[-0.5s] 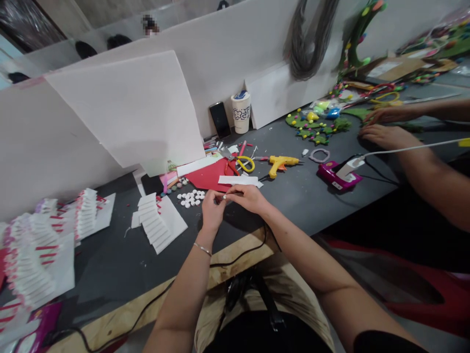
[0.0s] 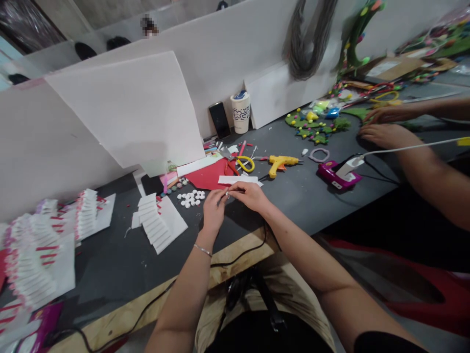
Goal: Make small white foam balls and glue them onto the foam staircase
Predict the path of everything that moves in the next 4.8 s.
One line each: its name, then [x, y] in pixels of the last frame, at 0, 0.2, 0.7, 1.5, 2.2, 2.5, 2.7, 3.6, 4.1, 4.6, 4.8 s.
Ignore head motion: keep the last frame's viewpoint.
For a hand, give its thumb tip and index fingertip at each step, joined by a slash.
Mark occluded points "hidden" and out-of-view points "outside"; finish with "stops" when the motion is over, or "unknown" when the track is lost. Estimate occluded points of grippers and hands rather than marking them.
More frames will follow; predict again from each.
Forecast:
left hand: [227, 195]/[229, 189] [225, 194]/[227, 190] [225, 193]/[225, 191] [228, 194]/[228, 189] [228, 195]/[228, 192] [229, 195]/[227, 195] [231, 196]/[227, 198] [228, 196]/[230, 190] [228, 195]/[227, 192] [230, 194]/[224, 197] [232, 196]/[225, 198]

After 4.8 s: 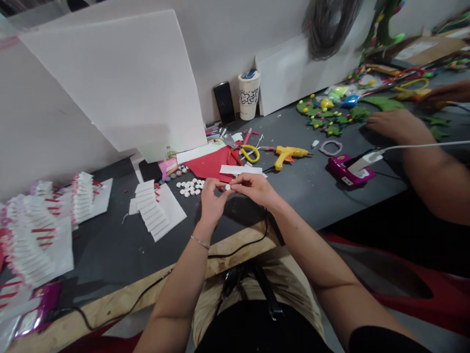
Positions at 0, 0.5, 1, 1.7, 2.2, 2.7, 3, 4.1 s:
left hand: [234, 187]/[225, 189] [231, 189]/[233, 181] [231, 187]/[231, 181] [232, 189]/[226, 190] [230, 189]/[235, 181] [232, 186]/[231, 182] stops

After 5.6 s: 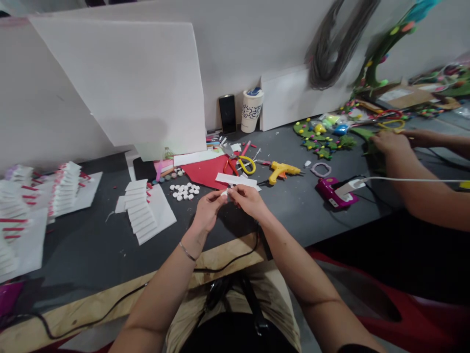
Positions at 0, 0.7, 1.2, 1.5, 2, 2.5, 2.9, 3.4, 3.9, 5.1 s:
small white rolled foam ball: [224, 193] [209, 184] [210, 185] [210, 186] [204, 184] [197, 182] [199, 183] stops
yellow hot glue gun: [281, 171] [279, 168] [278, 163] [276, 150] [249, 150] [241, 168] [248, 179] [234, 193] stops
left hand: [229, 197]/[225, 194] [212, 187]/[209, 186] [213, 188]/[211, 189] [213, 188]/[212, 189] [206, 187]/[204, 185] [200, 185]/[198, 184] [202, 186]/[199, 183] [204, 186]/[201, 182] stops
right hand: [227, 190]/[232, 198] [272, 170]/[283, 179] [266, 173]/[277, 164] [274, 163]/[280, 154] [250, 177]/[251, 169] [240, 184]/[236, 184] [237, 197]/[236, 192] [221, 204]/[229, 205] [219, 205]/[226, 201] [221, 200]/[226, 199]

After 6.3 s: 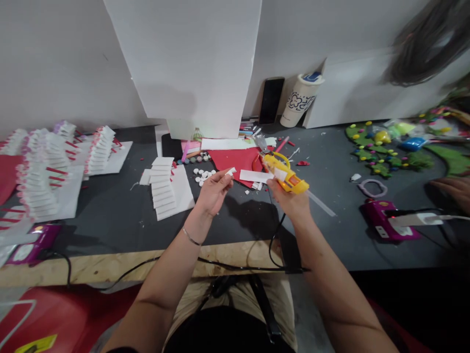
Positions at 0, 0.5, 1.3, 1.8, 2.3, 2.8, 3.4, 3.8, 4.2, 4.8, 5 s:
small white rolled foam ball: [231, 172] [236, 182] [220, 193] [221, 196] [223, 198] [221, 197] stops
yellow hot glue gun: [286, 176] [313, 176] [302, 176] [308, 177] [311, 178] [309, 183] stops
left hand: [233, 176]/[230, 174] [243, 188]/[236, 180] [232, 197]/[221, 192] [230, 198]/[221, 197] [231, 200]/[224, 200] [228, 199]/[223, 197] [227, 199]/[223, 197] [226, 199]/[223, 197] [225, 199]/[222, 197] [224, 198]/[222, 197] [221, 197]/[221, 196]
right hand: [266, 180]/[271, 184] [300, 185]/[312, 183] [290, 187]/[311, 170] [295, 184]/[320, 170] [302, 181]/[320, 170] [241, 177]/[238, 174] [242, 179]/[239, 177] [240, 180]/[238, 177] [240, 180]/[237, 177] [238, 182]/[235, 179] [231, 185]/[230, 183]

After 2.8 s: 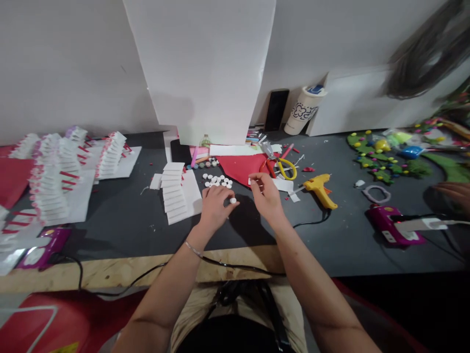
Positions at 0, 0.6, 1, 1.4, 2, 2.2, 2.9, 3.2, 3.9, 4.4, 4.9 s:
white foam strip: [278, 183] [278, 183] [278, 183] [278, 183] [278, 183] [278, 183] [278, 183] [278, 183] [278, 183] [278, 183] [264, 183]
left hand: [238, 202]/[233, 200] [236, 203]/[233, 200] [235, 203]/[232, 200] [235, 202]/[232, 201] [234, 202]/[232, 201] [231, 201]/[230, 199] [223, 197]/[230, 195] [224, 198]/[230, 195] [214, 187]/[214, 186] [210, 185]/[210, 185] [205, 184]/[204, 182]
right hand: [252, 181]/[249, 178] [253, 183]/[249, 181] [251, 184]/[248, 181] [250, 184]/[247, 181] [249, 185]/[246, 182] [242, 189]/[241, 187] [230, 199]/[234, 200] [232, 198]/[235, 197] [236, 197]/[234, 193] [238, 194]/[233, 189] [273, 182]/[270, 179]

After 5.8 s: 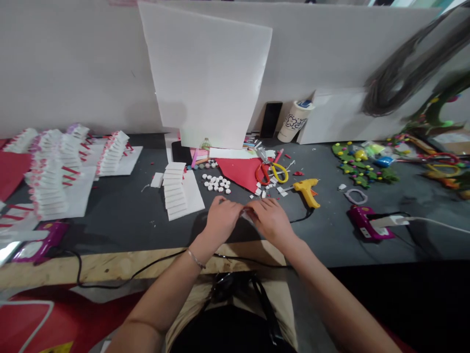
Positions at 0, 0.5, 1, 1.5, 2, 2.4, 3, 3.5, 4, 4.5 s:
white foam strip: [245, 211] [232, 221] [232, 221] [233, 222] [234, 220] [233, 222] [233, 223] [235, 224] [234, 224] [239, 224]
left hand: [240, 210]/[242, 212] [219, 220]/[224, 221] [217, 226]/[218, 228] [213, 226]/[214, 229] [216, 224]/[217, 226] [217, 228]/[220, 227] [215, 224]/[213, 227] [216, 224]/[210, 229] [214, 224]/[219, 216] [219, 230]/[234, 228]
right hand: [249, 210]/[246, 211] [244, 222]/[238, 222] [248, 225]/[246, 226] [251, 223]/[251, 226] [250, 224]/[250, 226] [249, 225]/[245, 226] [250, 223]/[253, 226] [254, 222]/[256, 227] [253, 222]/[256, 222] [256, 223]/[250, 215]

